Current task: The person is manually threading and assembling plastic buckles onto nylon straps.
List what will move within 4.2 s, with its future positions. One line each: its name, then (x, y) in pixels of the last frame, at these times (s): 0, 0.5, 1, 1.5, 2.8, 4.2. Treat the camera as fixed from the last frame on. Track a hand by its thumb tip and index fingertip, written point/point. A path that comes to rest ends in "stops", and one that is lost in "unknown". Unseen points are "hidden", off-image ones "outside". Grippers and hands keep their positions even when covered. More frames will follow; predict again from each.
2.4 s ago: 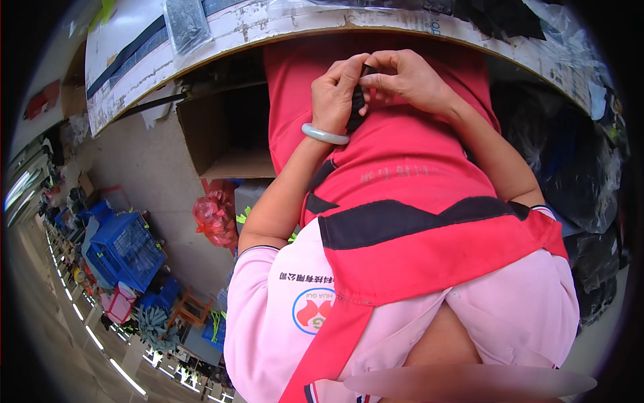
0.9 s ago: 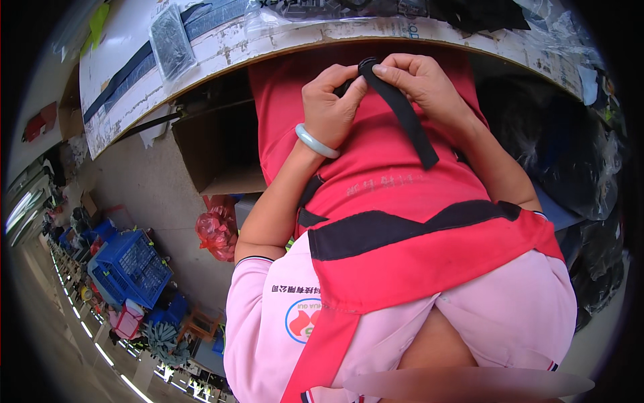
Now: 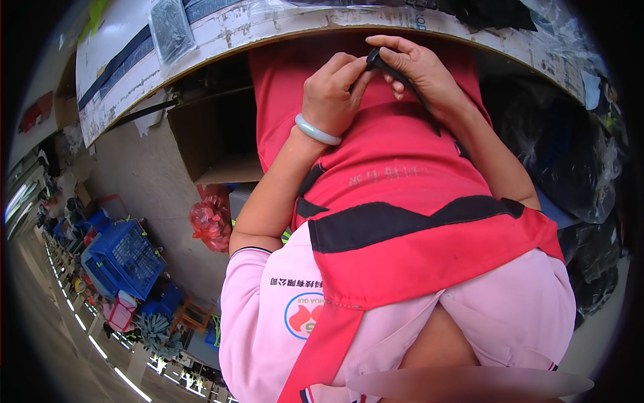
black plastic buckle: (371, 59) (366, 58) (368, 56) (363, 58) (368, 83) (382, 103)
black nylon strap: (404, 84) (392, 83) (381, 71) (371, 71) (369, 81) (382, 84)
left hand: (368, 72)/(368, 59) (361, 59)/(366, 63) (368, 61)/(368, 55) (361, 64)/(359, 54) (365, 89)/(368, 78) (370, 104)/(377, 99)
right hand: (385, 51)/(373, 56) (385, 58)/(379, 50) (383, 58)/(383, 48) (377, 58)/(374, 44) (379, 72)/(377, 80) (385, 65)/(383, 66)

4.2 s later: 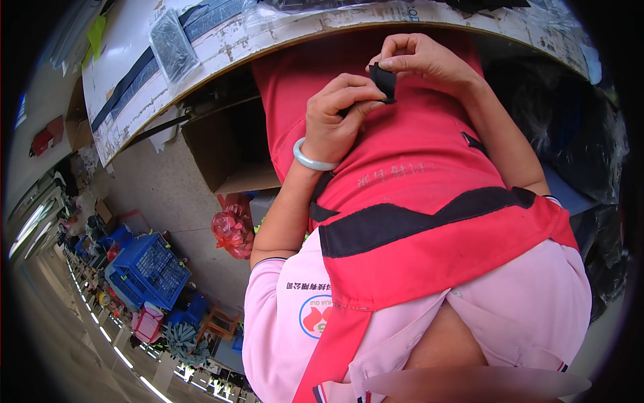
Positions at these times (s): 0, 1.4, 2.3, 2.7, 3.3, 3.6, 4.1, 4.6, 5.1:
black plastic buckle: hidden (330, 83) (375, 47) (372, 43) (380, 54) (369, 53) (365, 46) (381, 71) (384, 81)
black nylon strap: hidden hidden outside (416, 79) (406, 72) (397, 73) (378, 62) (379, 65) (381, 68)
left hand: (374, 102)/(380, 96) (316, 57)/(332, 58) (369, 54)/(373, 56) (370, 56)/(370, 51) (372, 63)/(368, 51) (362, 53)/(371, 55) (362, 55)/(362, 48) (372, 76)/(377, 67) (373, 85)/(378, 77)
right hand: (384, 61)/(383, 63) (344, 87)/(335, 81) (452, 2)/outside (398, 57)/(401, 71) (389, 40)/(380, 44) (385, 49)/(383, 46) (384, 65)/(395, 73) (389, 48)/(384, 48) (388, 46)/(389, 43)

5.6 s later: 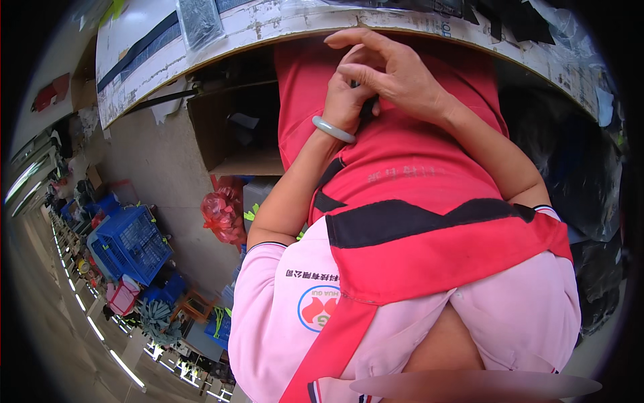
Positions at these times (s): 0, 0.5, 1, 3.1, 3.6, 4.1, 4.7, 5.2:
black plastic buckle: hidden (383, 54) (386, 69) (391, 57) (400, 69) (409, 87) hidden hidden
black nylon strap: hidden hidden (497, 11) (401, 72) (399, 71) (406, 68) hidden hidden
left hand: (381, 79)/(368, 50) (385, 82)/(381, 52) (383, 70)/(388, 73) (387, 60)/(388, 53) (392, 77)/(397, 70) (401, 87)/(407, 82) (378, 72)/(387, 69) (383, 77)/(390, 58)
right hand: (350, 72)/(337, 46) (393, 58)/(389, 61) (501, 13)/(498, 1) (404, 62)/(407, 55) (409, 63)/(405, 69) (414, 52)/(412, 51) (347, 54)/(335, 37) (397, 59)/(388, 65)

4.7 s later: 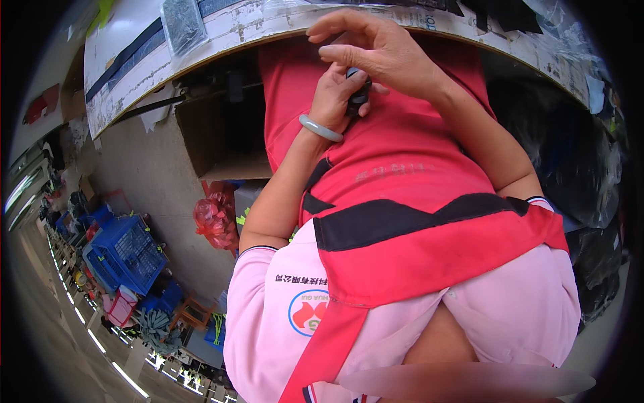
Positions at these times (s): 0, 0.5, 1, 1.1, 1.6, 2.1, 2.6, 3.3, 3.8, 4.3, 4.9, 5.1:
black plastic buckle: hidden (377, 69) (365, 60) (369, 58) (371, 52) (374, 53) (369, 48) (375, 58) (391, 76) (369, 88) (339, 106) (358, 107)
black nylon strap: hidden hidden outside outside (412, 90) (408, 81) (389, 63) (383, 71) (390, 63) (371, 68) (339, 79) (356, 76)
left hand: (363, 68)/(371, 65) (368, 73)/(374, 53) (362, 60)/(369, 61) (365, 60)/(372, 64) (368, 63)/(373, 63) (373, 68)/(372, 56) (363, 49)/(371, 52) (367, 64)/(371, 52) (376, 78)/(387, 70) (356, 92)/(363, 81) (318, 113)/(332, 100) (333, 114)/(352, 101)
right hand: (329, 52)/(316, 35) (381, 54)/(372, 61) (466, 1)/outside outside (389, 59)/(388, 66) (387, 40)/(379, 48) (393, 49)/(385, 42) (390, 49)/(383, 54) (397, 42)/(391, 46) (389, 52)/(386, 50) (371, 74)/(365, 83) (364, 80)/(371, 91)

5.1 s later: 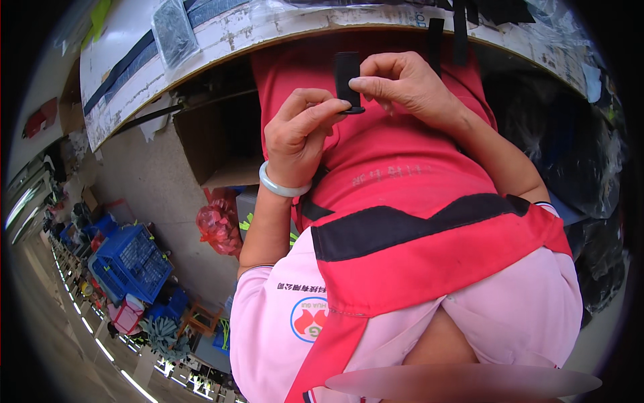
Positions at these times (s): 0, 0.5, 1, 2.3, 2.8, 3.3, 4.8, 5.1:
black plastic buckle: (351, 111) (266, 127) hidden hidden hidden hidden hidden hidden
black nylon strap: (348, 80) (261, 108) hidden hidden hidden hidden hidden hidden
black plastic buckle: hidden hidden (318, 86) (344, 50) (360, 55) (360, 50) (366, 72) (343, 86)
black nylon strap: (435, 42) (435, 42) (438, 57) (382, 80) (384, 91) (371, 76) (367, 80) (351, 80)
left hand: (327, 119)/(345, 105) (251, 137)/(253, 121) (320, 80)/(318, 61) (352, 57)/(355, 55) (358, 65)/(358, 54) (343, 50)/(354, 46) (362, 81)/(364, 69) (333, 93)/(338, 83)
right hand: (356, 83)/(364, 94) (415, 59)/(412, 51) (440, 30)/(445, 18) (378, 61)/(377, 69) (375, 51)/(377, 67) (376, 48)/(369, 46) (374, 53)/(371, 57) (367, 60)/(366, 68)

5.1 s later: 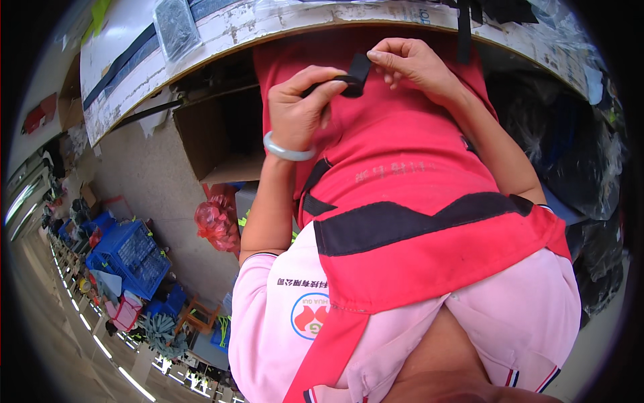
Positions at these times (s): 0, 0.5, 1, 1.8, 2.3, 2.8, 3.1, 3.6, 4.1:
black plastic buckle: hidden (230, 112) (345, 61) (356, 57) (364, 60) (361, 49) (363, 49) (377, 70) (336, 96)
black nylon strap: (464, 32) (463, 32) (383, 66) (381, 77) (367, 60) (372, 47) (374, 68) (375, 63) (338, 87)
left hand: (338, 87)/(343, 77) (233, 109)/(227, 97) (350, 66)/(347, 46) (360, 67)/(360, 62) (362, 68)/(355, 55) (358, 53)/(363, 52) (356, 56)/(353, 45) (369, 78)/(372, 67) (327, 102)/(332, 92)
right hand: (372, 55)/(371, 63) (483, 47)/(463, 23) (386, 65)/(378, 57) (375, 60)/(375, 71) (374, 49)/(367, 50) (385, 54)/(385, 45) (378, 67)/(388, 77) (383, 45)/(382, 46) (364, 61)/(362, 55)

